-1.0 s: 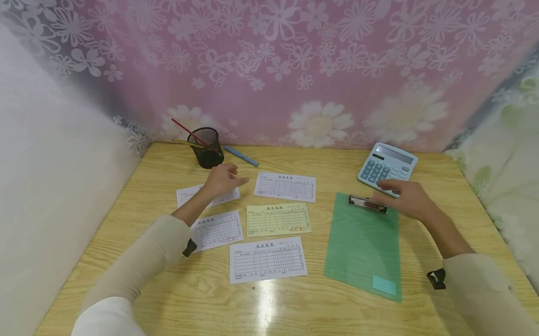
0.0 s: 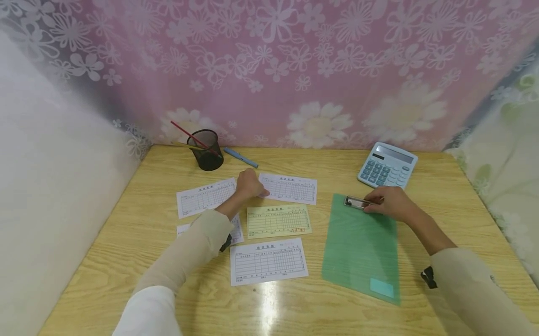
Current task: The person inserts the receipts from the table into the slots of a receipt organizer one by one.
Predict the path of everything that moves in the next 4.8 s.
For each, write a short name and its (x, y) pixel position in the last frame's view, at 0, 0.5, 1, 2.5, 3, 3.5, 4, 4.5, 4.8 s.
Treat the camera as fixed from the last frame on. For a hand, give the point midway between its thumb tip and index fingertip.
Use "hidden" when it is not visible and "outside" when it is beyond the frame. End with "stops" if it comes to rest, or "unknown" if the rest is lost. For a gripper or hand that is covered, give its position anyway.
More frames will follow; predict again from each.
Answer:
green clipboard: (362, 248) (358, 246) (357, 247) (354, 248) stops
white paper receipt: (288, 189) (287, 182) (293, 162) (360, 223) (360, 222) (360, 219) stops
left hand: (270, 190) (270, 189) (279, 170) (338, 221) (335, 217) (338, 215) stops

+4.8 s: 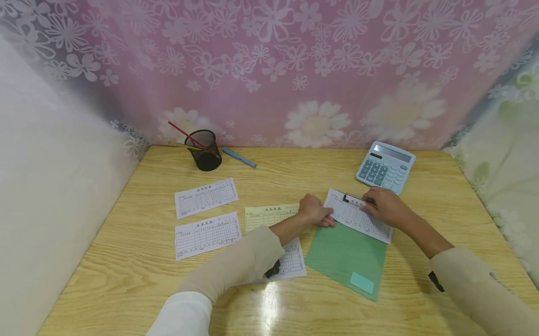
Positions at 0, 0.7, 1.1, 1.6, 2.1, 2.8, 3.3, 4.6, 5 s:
white paper receipt: (206, 197) (206, 197) (206, 197) (206, 197) (208, 196) (206, 190) (209, 188) (318, 200) (344, 223)
left hand: (336, 212) (288, 201) (232, 191) (183, 196) (189, 205) (192, 192) (190, 193) (292, 196) (317, 215)

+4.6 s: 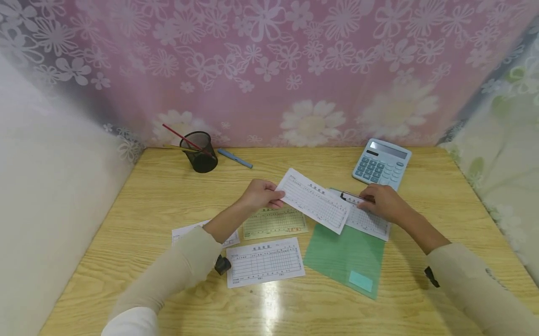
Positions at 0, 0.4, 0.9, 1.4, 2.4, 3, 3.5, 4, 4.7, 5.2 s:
white paper receipt: (313, 200) (340, 222) (353, 221) (353, 219) (356, 211) stops
yellow paper receipt: (275, 222) (275, 222) (275, 222) (275, 222) (275, 222) (275, 222) (275, 222) (275, 222) (270, 218) (269, 208)
left hand: (289, 196) (314, 214) (328, 218) (331, 217) (333, 210) (330, 210) (277, 198) (249, 206) (251, 209) (253, 199)

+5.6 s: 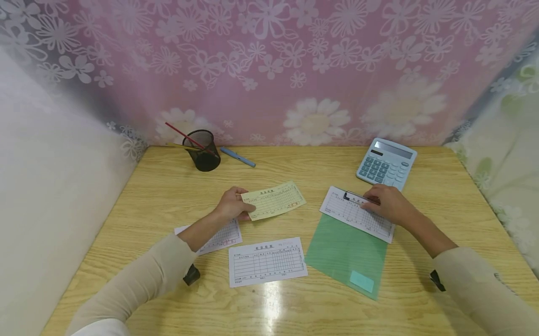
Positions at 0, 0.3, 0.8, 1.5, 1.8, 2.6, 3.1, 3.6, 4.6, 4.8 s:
yellow paper receipt: (274, 201) (275, 203) (271, 196) (301, 183) (328, 204) (358, 220) (359, 220) (359, 217) stops
left hand: (258, 200) (258, 203) (256, 197) (280, 184) (305, 201) (337, 220) (339, 219) (339, 218) stops

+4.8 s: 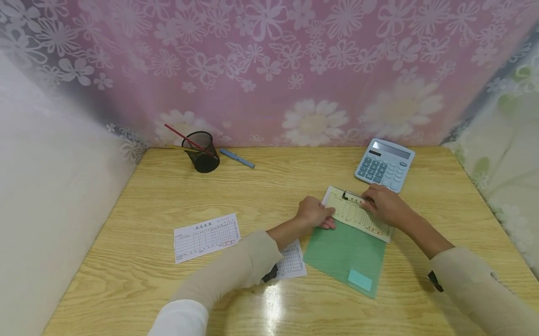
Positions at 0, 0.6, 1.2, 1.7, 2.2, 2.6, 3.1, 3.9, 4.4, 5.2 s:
white receipt with red writing: (206, 237) (206, 237) (206, 237) (206, 237) (204, 237) (199, 225) (201, 203) (310, 200) (338, 217) (356, 217)
left hand: (339, 214) (284, 201) (195, 216) (188, 238) (190, 241) (192, 228) (191, 215) (293, 199) (321, 211) (332, 214)

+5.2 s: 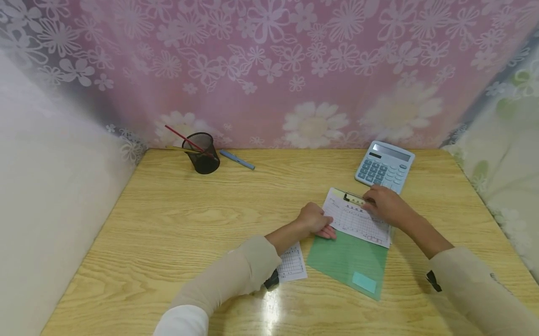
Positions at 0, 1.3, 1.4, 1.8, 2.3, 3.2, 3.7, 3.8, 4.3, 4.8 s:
white paper receipt: (291, 265) (291, 265) (291, 265) (291, 265) (291, 265) (291, 265) (267, 265) (267, 264) (264, 259) (254, 250)
left hand: (332, 216) (341, 217) (342, 217) (341, 217) (305, 213) (243, 245) (241, 255) (241, 257) (240, 262) (235, 244)

